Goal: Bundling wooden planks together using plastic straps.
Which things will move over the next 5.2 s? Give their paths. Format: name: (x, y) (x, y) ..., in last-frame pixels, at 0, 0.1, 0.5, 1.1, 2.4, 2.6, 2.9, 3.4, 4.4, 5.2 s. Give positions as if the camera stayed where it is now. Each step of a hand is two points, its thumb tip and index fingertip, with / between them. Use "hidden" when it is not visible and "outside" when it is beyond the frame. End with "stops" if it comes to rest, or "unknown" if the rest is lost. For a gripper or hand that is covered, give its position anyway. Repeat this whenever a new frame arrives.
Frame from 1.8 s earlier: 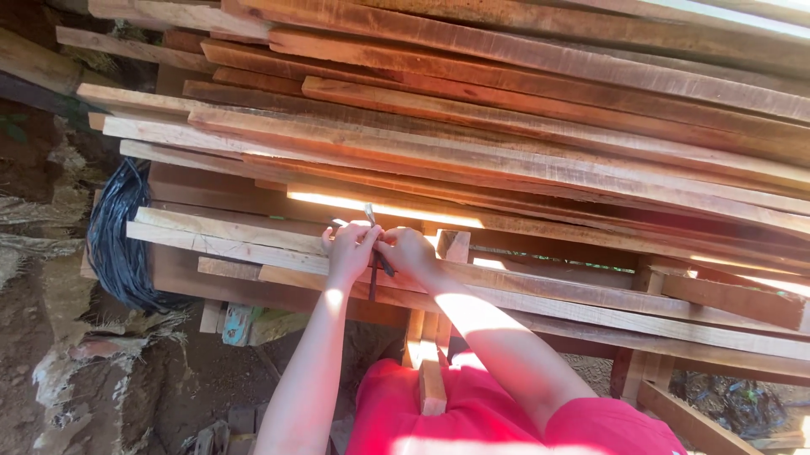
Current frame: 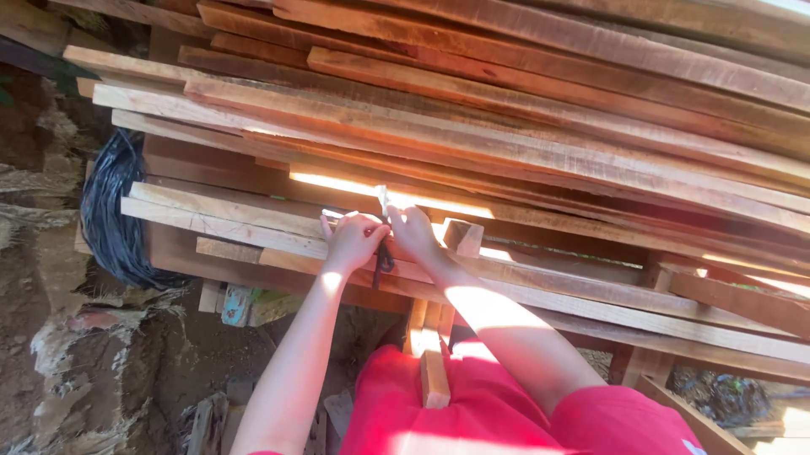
short black plastic strap: (382, 250) (379, 252) (377, 249) (378, 251) (383, 254) (355, 219) (354, 231) (374, 233) stops
right hand: (393, 227)/(396, 228) (383, 235)/(389, 232) (384, 256)/(396, 260) (379, 238)/(383, 239) (375, 222)/(374, 223) (367, 222)/(361, 229) (365, 226)/(360, 239) (382, 208)/(379, 224) (403, 280)/(406, 261) (404, 299)/(406, 246)

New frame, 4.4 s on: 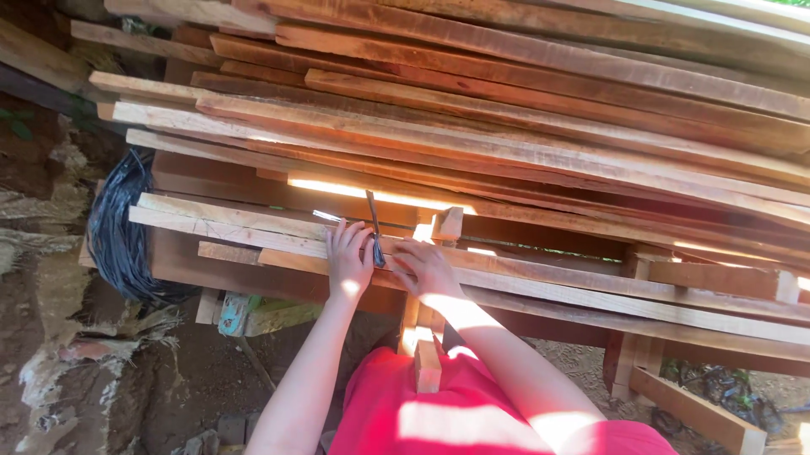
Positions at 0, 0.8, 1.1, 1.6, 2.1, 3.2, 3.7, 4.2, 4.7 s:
long black plastic strap: hidden hidden hidden hidden hidden hidden (199, 249) (283, 241) (442, 290)
left hand: (374, 240)/(372, 233) (370, 245)/(366, 246) (371, 243)/(366, 244) (372, 252)/(364, 235) (265, 259)/(269, 252) (113, 233)/(116, 229) (155, 247)/(165, 245) (219, 240)/(228, 237) (387, 232)/(382, 229)
right hand: (393, 276)/(395, 258) (395, 296)/(395, 245) (394, 295)/(397, 245) (389, 290)/(382, 254) (321, 249)/(320, 238) (115, 234)/(126, 224) (158, 197)/(172, 206) (240, 207)/(251, 201) (399, 261)/(417, 275)

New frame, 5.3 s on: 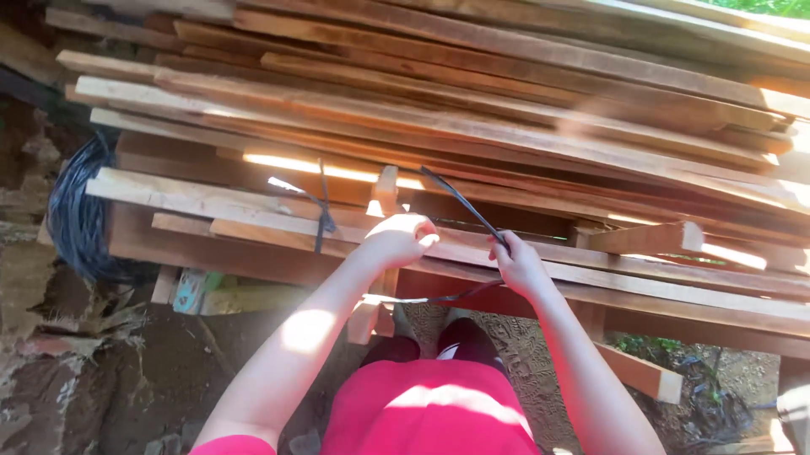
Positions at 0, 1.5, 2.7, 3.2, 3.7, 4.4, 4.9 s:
long black plastic strap: (501, 272) (503, 245) hidden (497, 237) (512, 232) (518, 259) (508, 281)
left hand: (434, 237)/(433, 234) (469, 289)/(501, 237) (513, 273)/(495, 237) (505, 249)/(494, 252) (516, 242)/(510, 246) (524, 253)/(531, 248) (515, 261)/(526, 253)
right hand: (491, 246)/(487, 245) (513, 301)/(515, 238) (491, 311)/(486, 312) (491, 298)/(478, 302) (505, 303)/(494, 307) (514, 296)/(502, 310) (506, 298)/(497, 325)

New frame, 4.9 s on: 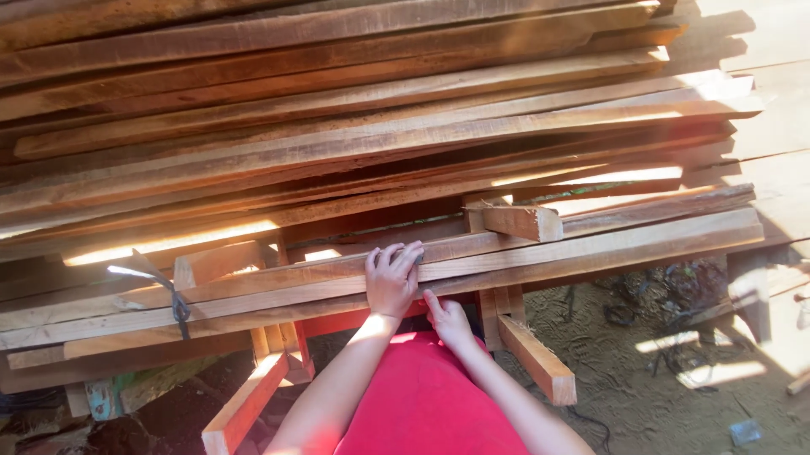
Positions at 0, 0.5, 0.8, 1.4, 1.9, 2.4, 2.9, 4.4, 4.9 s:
long black plastic strap: (423, 281) (427, 281) (431, 243) (415, 234) (422, 239) (435, 242) (429, 231) (407, 228) (410, 229)
left hand: (417, 263)/(426, 252) (419, 250)/(421, 251) (416, 244)/(422, 250) (420, 241)/(424, 254) (401, 214)/(411, 225) (405, 210)/(418, 223) (407, 199)/(419, 210) (407, 219)/(414, 222) (415, 231)/(416, 236)
right hand: (430, 295)/(429, 323) (439, 284)/(436, 305) (441, 195)/(420, 203) (436, 235)/(429, 228) (425, 268)/(426, 267) (432, 259)/(427, 259) (428, 240)/(424, 242) (418, 227)/(411, 244) (412, 240)/(420, 235)

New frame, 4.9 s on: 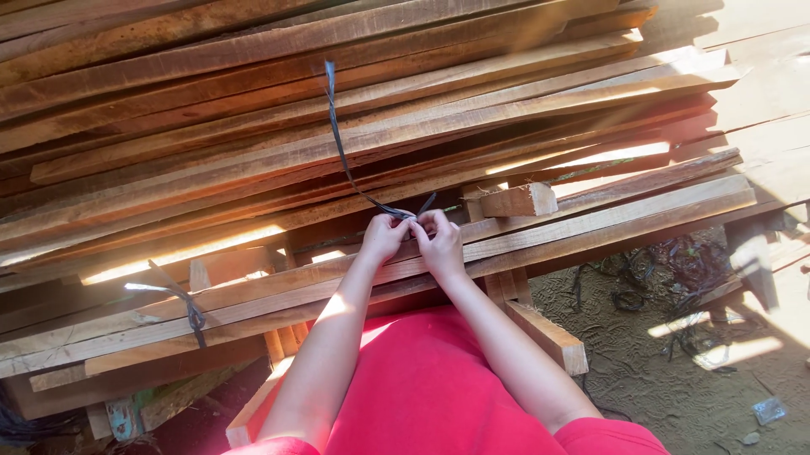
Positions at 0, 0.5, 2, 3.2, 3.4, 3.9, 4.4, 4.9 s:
long black plastic strap: (409, 217) (415, 221) (418, 237) (423, 238) (424, 234) (421, 231) (420, 229) (424, 223)
right hand: (412, 227)/(420, 221) (422, 228)/(421, 227) (425, 252)/(424, 255) (424, 258)/(421, 264) (425, 251)/(423, 262) (426, 240)/(420, 253) (421, 241)/(417, 251) (423, 200)/(415, 216)

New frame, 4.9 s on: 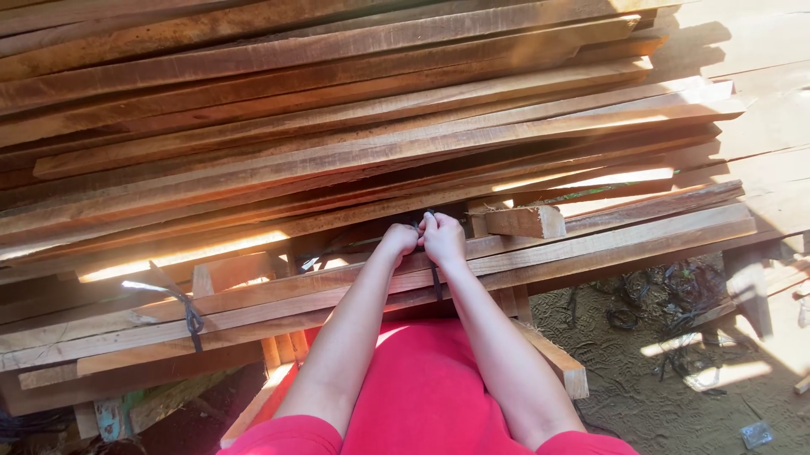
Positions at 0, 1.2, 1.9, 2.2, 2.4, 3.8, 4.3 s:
left hand: (418, 232)/(421, 236) (428, 239)/(420, 251) (421, 233)/(420, 233) (411, 221)/(412, 222) (410, 212)/(410, 209) (421, 231)/(422, 237) (423, 231)/(426, 241)
right hand: (426, 216)/(418, 231) (441, 232)/(429, 245) (421, 241)/(428, 240) (418, 248)/(420, 245) (422, 243)/(419, 247) (430, 239)/(426, 245) (434, 236)/(427, 242)

